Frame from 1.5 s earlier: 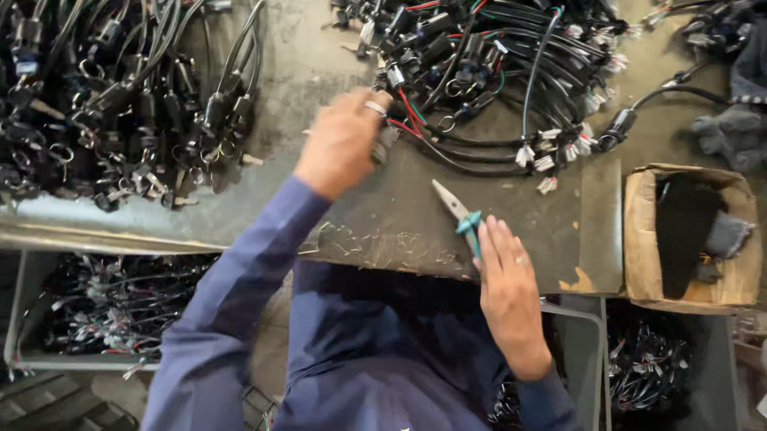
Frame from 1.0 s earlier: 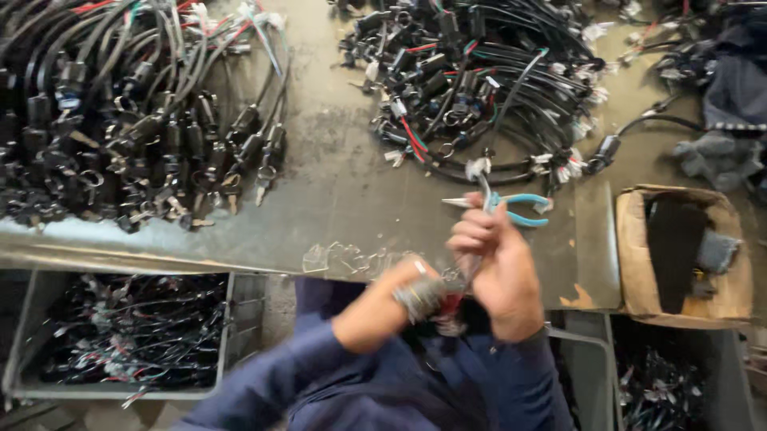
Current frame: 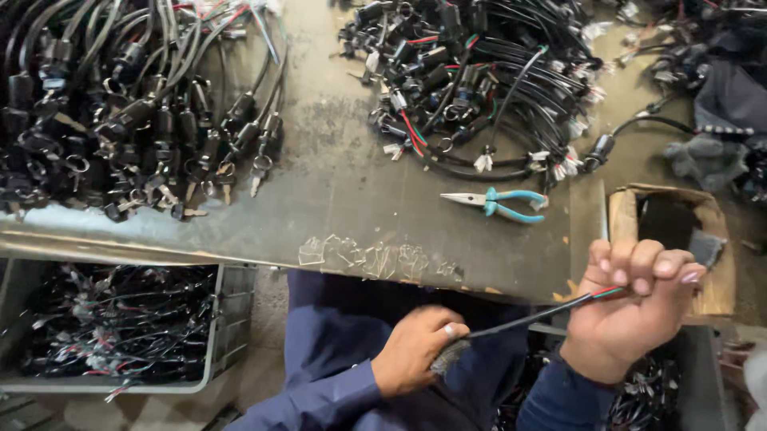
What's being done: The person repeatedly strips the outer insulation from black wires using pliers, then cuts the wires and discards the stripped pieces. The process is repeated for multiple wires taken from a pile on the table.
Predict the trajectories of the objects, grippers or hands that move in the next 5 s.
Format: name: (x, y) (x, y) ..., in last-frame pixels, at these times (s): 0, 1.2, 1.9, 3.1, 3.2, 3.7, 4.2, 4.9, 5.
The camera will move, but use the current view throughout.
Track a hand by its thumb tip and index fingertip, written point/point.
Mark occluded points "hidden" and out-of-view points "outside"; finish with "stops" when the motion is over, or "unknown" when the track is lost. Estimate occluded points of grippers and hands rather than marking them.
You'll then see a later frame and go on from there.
teal-handled long-nose pliers: (493, 202) (493, 202) (493, 202) (494, 221) (534, 269) (452, 323) (434, 326) (453, 318) (452, 318)
key switch with black cable: (509, 324) (505, 296) (464, 282) (437, 242) (429, 229) (469, 304) (447, 293) (444, 265) (443, 265)
left hand: (457, 351)/(470, 325) (422, 337)/(442, 303) (428, 315)/(432, 289) (404, 272)/(409, 272) (404, 275)/(408, 265) (415, 310)/(433, 299) (408, 314)/(417, 294) (418, 325)/(419, 295) (421, 325)/(418, 304)
right hand: (698, 264)/(667, 280) (441, 315)/(443, 311) (432, 343)/(428, 312) (496, 241)/(519, 220) (509, 287)/(525, 273) (458, 353)/(447, 315) (448, 348)/(433, 310) (470, 339)/(456, 305) (468, 335)/(457, 310)

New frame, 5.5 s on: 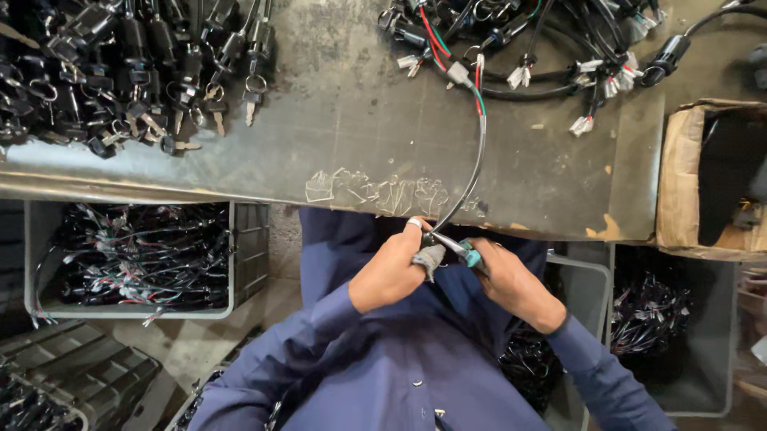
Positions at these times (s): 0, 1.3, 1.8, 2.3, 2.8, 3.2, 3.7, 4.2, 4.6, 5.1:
teal-handled long-nose pliers: (465, 251) (452, 257) (467, 268) (477, 182) (518, 111) stops
key switch with black cable: (469, 189) (468, 219) (438, 160) hidden hidden hidden hidden hidden hidden hidden
key switch with black cable: hidden hidden hidden hidden (479, 85) (510, 240) (529, 221) (513, 238) (538, 217) (536, 246)
left hand: (438, 251)/(432, 238) (436, 273)/(442, 222) (370, 236)/(375, 206) (378, 2)/outside (450, 115)/(470, 76) (484, 271)/(492, 245) (462, 258)/(470, 251) (469, 261)/(474, 259) (458, 263)/(468, 230) (447, 280)/(462, 246)
right hand: (476, 268)/(468, 244) (451, 263)/(440, 245) (462, 275)/(465, 260) (487, 205)/(490, 166) (541, 137)/(509, 117) (676, 168)/(622, 174) (745, 167)/(676, 186) (616, 209)/(587, 218) (482, 246)/(481, 236) (469, 261)/(487, 224)

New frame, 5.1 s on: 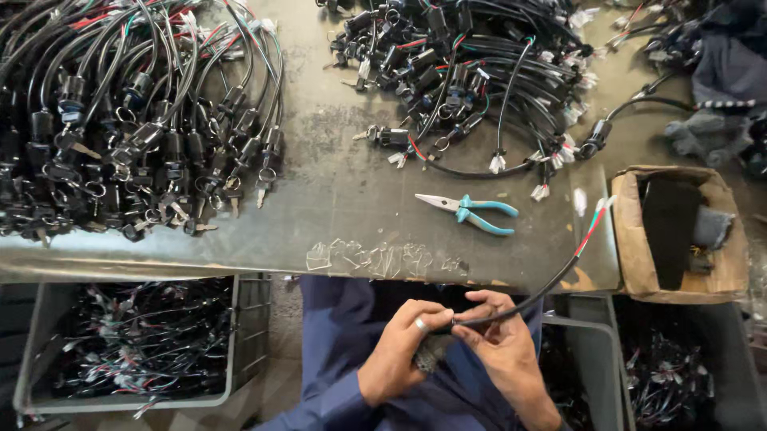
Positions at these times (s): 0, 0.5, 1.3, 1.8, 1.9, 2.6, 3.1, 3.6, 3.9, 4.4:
teal-handled long-nose pliers: (465, 210) (465, 210) (465, 210) (490, 234) (502, 278) (457, 313) (456, 320) (453, 327) (450, 320) (445, 323)
key switch with black cable: (518, 309) (476, 272) (501, 272) (436, 236) (439, 237) (468, 274) (450, 250) (453, 253) (447, 259) (445, 256)
left hand: (443, 350)/(451, 314) (435, 305)/(435, 286) (443, 300)/(450, 290) (409, 277)/(409, 271) (409, 277)/(413, 271) (425, 311)/(432, 292) (426, 314)/(420, 308) (415, 316)/(412, 298) (418, 321)/(415, 298) (407, 320)/(407, 288)
right hand: (462, 330)/(473, 293) (454, 326)/(448, 300) (449, 317)/(442, 305) (484, 256)/(501, 240) (481, 303)/(490, 283) (476, 337)/(464, 305) (476, 336)/(465, 310) (461, 341)/(454, 315) stops

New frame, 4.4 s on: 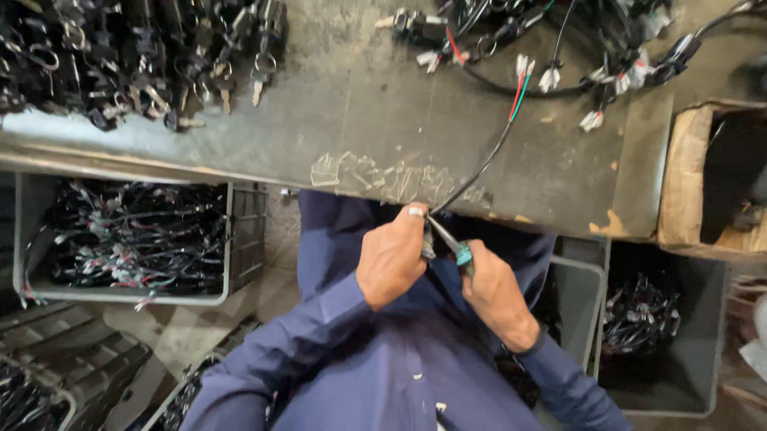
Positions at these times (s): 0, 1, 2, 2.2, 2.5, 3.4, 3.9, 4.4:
teal-handled long-nose pliers: (459, 251) (451, 254) (473, 258) (473, 246) (486, 169) (507, 123) stops
key switch with black cable: (472, 180) (487, 173) (501, 188) (502, 179) outside hidden hidden hidden
key switch with black cable: (473, 74) (473, 74) (473, 74) (473, 74) (473, 74) outside (517, 234) (538, 231)
left hand: (418, 243)/(423, 210) (418, 248)/(429, 211) (445, 257)/(451, 223) (436, 246)/(442, 209) (226, 56)/(208, 5) (448, 3)/outside (484, 260)/(488, 247) (468, 258)/(476, 249)
right hand: (469, 265)/(466, 247) (445, 271)/(448, 250) (459, 266)/(467, 251) (459, 254)/(470, 242) (473, 185)/(499, 155) (498, 151)/(467, 128) (724, 174)/(654, 183) (721, 195)/(654, 216)

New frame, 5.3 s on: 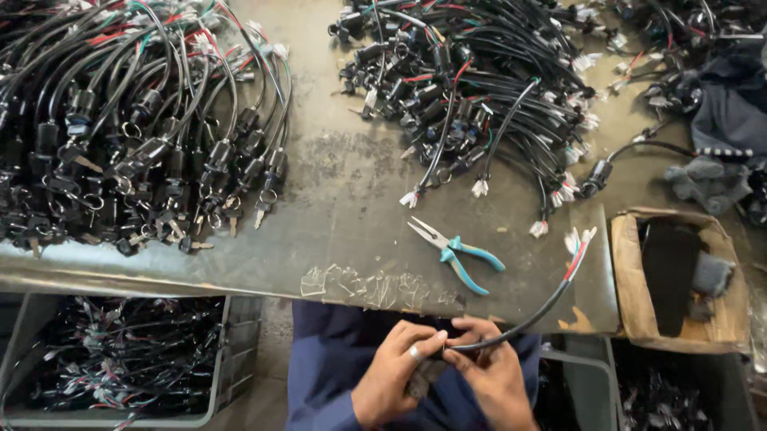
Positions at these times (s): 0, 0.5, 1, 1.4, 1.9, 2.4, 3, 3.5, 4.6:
teal-handled long-nose pliers: (452, 249) (452, 249) (452, 249) (462, 259) (448, 356) (462, 344) (453, 363) (451, 365) (449, 348)
key switch with black cable: (503, 336) (453, 289) (479, 333) (430, 267) (453, 300) (448, 283) (442, 286) (444, 294) (424, 277)
left hand: (427, 372)/(443, 333) (423, 334)/(425, 308) (453, 359)/(456, 333) (413, 312)/(413, 305) (410, 311)/(432, 315) (423, 340)/(427, 317) (424, 351)/(417, 343) (410, 353)/(408, 326) (399, 346)/(402, 299)
right hand: (447, 352)/(458, 322) (432, 365)/(427, 333) (447, 363)/(439, 345) (463, 285)/(491, 260) (446, 393)/(445, 351) (472, 369)/(464, 332) (470, 382)/(453, 354) (459, 374)/(460, 361) (454, 371)/(450, 349)

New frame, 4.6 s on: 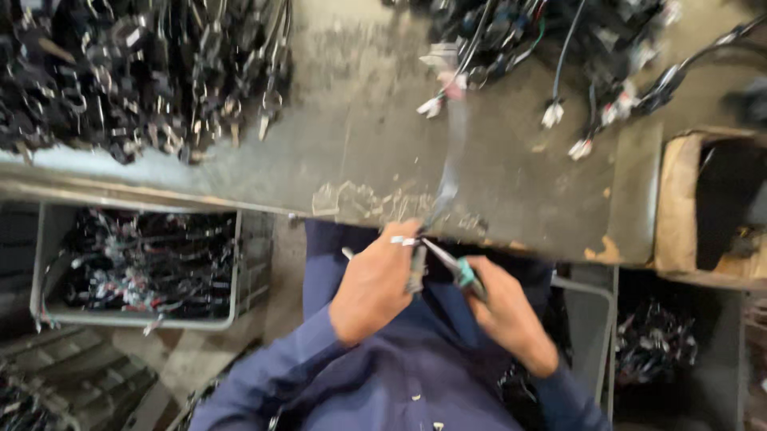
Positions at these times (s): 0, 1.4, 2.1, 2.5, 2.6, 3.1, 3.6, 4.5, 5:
teal-handled long-nose pliers: (461, 271) (545, 147) stops
key switch with black cable: (482, 26) outside (523, 263) (531, 269) (502, 266) (557, 240) (518, 261) (492, 227) (522, 249)
left hand: (409, 266)/(417, 217) outside (478, 302)/(490, 276) (466, 296)/(475, 283) (464, 288)/(473, 280) (470, 266)/(477, 264) (448, 279)/(454, 249) (443, 262)/(450, 236) (461, 254)/(474, 247)
right hand: (463, 292)/(461, 271) (540, 234)/(551, 187) (683, 238)/(614, 249) outside/(688, 236) (667, 225)/(596, 239) (559, 249)/(522, 244) (464, 267)/(469, 258) (441, 284)/(441, 255) (475, 273)/(473, 252)

